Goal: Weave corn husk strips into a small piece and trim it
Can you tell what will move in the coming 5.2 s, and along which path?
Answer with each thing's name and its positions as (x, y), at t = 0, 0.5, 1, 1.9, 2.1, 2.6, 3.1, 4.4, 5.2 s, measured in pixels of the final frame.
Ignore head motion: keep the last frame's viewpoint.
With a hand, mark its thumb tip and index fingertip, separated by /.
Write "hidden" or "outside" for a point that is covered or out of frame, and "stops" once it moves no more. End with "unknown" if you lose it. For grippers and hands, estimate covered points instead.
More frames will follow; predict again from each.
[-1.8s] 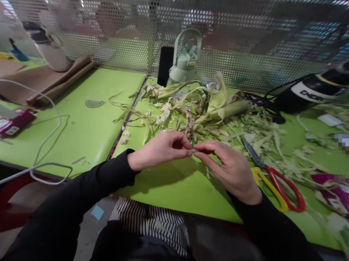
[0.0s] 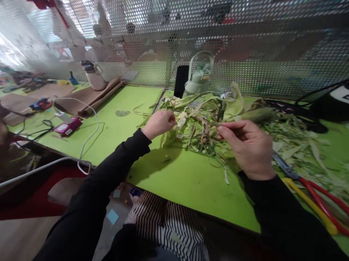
small woven corn husk piece: (216, 125) (237, 121) (242, 117) (211, 132) (221, 128) (215, 131) (215, 130) (207, 138) (206, 141)
left hand: (174, 121)/(172, 122) (167, 123)/(168, 122) (179, 135)/(180, 136) (202, 134)/(204, 134) (189, 148)/(184, 148) (207, 141)/(210, 135) (210, 142)/(210, 133) (211, 148)/(212, 135) (219, 151)/(209, 139)
right hand: (216, 127)/(219, 125) (236, 120)/(242, 118) (242, 118)/(249, 115) (219, 131)/(222, 127) (227, 128)/(229, 125) (235, 129)/(237, 125) (228, 132)/(232, 126) (215, 140)/(214, 138) (214, 144)/(211, 142)

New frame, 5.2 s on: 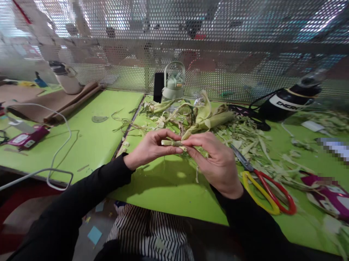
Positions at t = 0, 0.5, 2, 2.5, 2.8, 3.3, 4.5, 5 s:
small woven corn husk piece: (177, 144) (180, 138) (173, 157) (175, 147) (178, 149) (176, 148) (177, 148) (179, 151)
left hand: (186, 153)/(180, 141) (182, 141)/(174, 138) (178, 159)/(177, 157) (182, 156)/(177, 141) (185, 158)/(181, 145) (183, 153)/(177, 145) (180, 151)/(178, 147) (185, 163)/(182, 147)
right hand: (184, 146)/(181, 145) (188, 141)/(187, 135) (178, 155)/(173, 157) (180, 151)/(179, 154) (184, 151)/(183, 153) (181, 151)/(180, 152) (182, 147)/(181, 146) (183, 148)/(186, 148)

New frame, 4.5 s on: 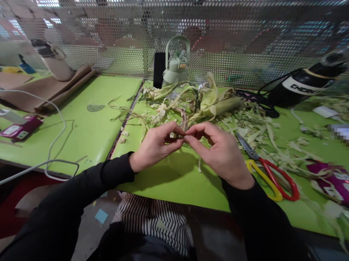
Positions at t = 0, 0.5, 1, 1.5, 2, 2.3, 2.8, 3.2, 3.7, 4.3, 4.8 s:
left hand: (184, 141)/(182, 136) (190, 153)/(186, 137) (188, 150)/(178, 139) (191, 143)/(177, 135) (192, 143)/(176, 136) (184, 139)/(184, 132) (189, 139)/(181, 136) (186, 136)/(177, 132) (190, 135)/(180, 129) (189, 136)/(178, 133) (192, 144)/(180, 140)
right hand: (186, 136)/(186, 135) (188, 137)/(191, 137) (185, 138)/(188, 140) (178, 145)/(184, 131) (183, 138)/(185, 140) (185, 132)/(189, 138) (183, 133)/(186, 138) (182, 133)/(186, 136) (184, 129)/(188, 134) (182, 131)/(185, 135) (179, 134)/(194, 148)

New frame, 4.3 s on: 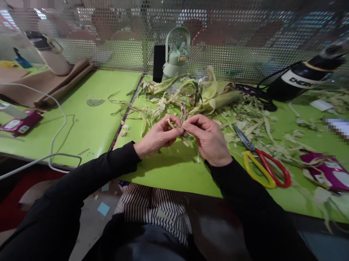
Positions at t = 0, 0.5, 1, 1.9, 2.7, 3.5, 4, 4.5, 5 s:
small woven corn husk piece: (178, 130) (177, 132) (176, 134) (174, 130) (152, 111) (170, 123) (150, 100) (171, 122) (170, 121)
thin corn husk strip: (198, 156) (198, 156) (198, 156) (198, 156) (177, 134) (180, 121) (178, 123) (177, 125) (175, 126)
left hand: (188, 128)/(178, 125) (192, 135)/(180, 132) (187, 133)/(179, 132) (177, 126)/(173, 125) (163, 104)/(157, 103) (173, 120)/(170, 119) (156, 92)/(150, 94) (178, 118)/(171, 115) (177, 129)/(174, 129)
right hand: (181, 124)/(185, 127) (179, 127)/(193, 140) (179, 123)/(186, 138) (189, 119)/(193, 129) (172, 136)/(172, 137) (183, 115)/(185, 116) (195, 125)/(196, 124) (230, 142)/(225, 131) (180, 129)/(176, 131)

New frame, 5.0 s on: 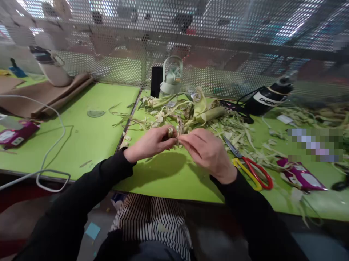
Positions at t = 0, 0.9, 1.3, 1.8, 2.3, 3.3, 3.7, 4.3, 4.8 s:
small woven corn husk piece: (172, 133) (176, 138) (172, 132) (178, 138) (173, 132) (168, 134) (178, 144) (177, 138) (172, 138)
thin corn husk strip: (178, 138) (176, 139) (175, 139) hidden hidden (165, 146) hidden hidden hidden
left hand: (178, 140)/(175, 140) (185, 141)/(183, 140) (174, 134)/(173, 135) (186, 150)/(187, 128) (182, 133)/(177, 130) (172, 133)/(172, 133) (184, 152)/(184, 126) (183, 139)/(177, 131) (176, 135)/(172, 127)
right hand: (182, 141)/(178, 143) (179, 133)/(178, 138) (179, 141)/(174, 144) (179, 138)/(186, 139) (193, 132)/(194, 142) (164, 152)/(163, 155) (178, 137)/(183, 142) (180, 134)/(180, 143) (177, 136)/(177, 143)

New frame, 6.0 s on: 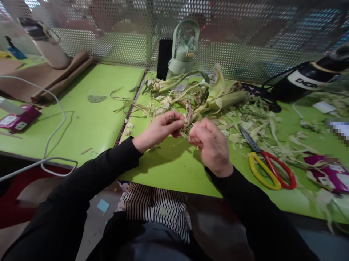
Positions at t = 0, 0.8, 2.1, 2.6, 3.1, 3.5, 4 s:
small woven corn husk piece: (180, 128) (186, 123) (173, 152) (172, 151) (172, 150) (172, 152) (173, 153)
left hand: (185, 122)/(184, 123) (191, 126)/(191, 121) (170, 153)/(166, 154) (170, 154)/(165, 154) (172, 153)/(165, 152) (171, 152)/(166, 153) (171, 153)/(168, 154)
right hand: (194, 124)/(198, 140) (188, 120)/(192, 129) (177, 152)/(175, 149) (174, 151)/(172, 151) (175, 153)/(170, 148) (176, 154)/(172, 152) (175, 153)/(175, 153)

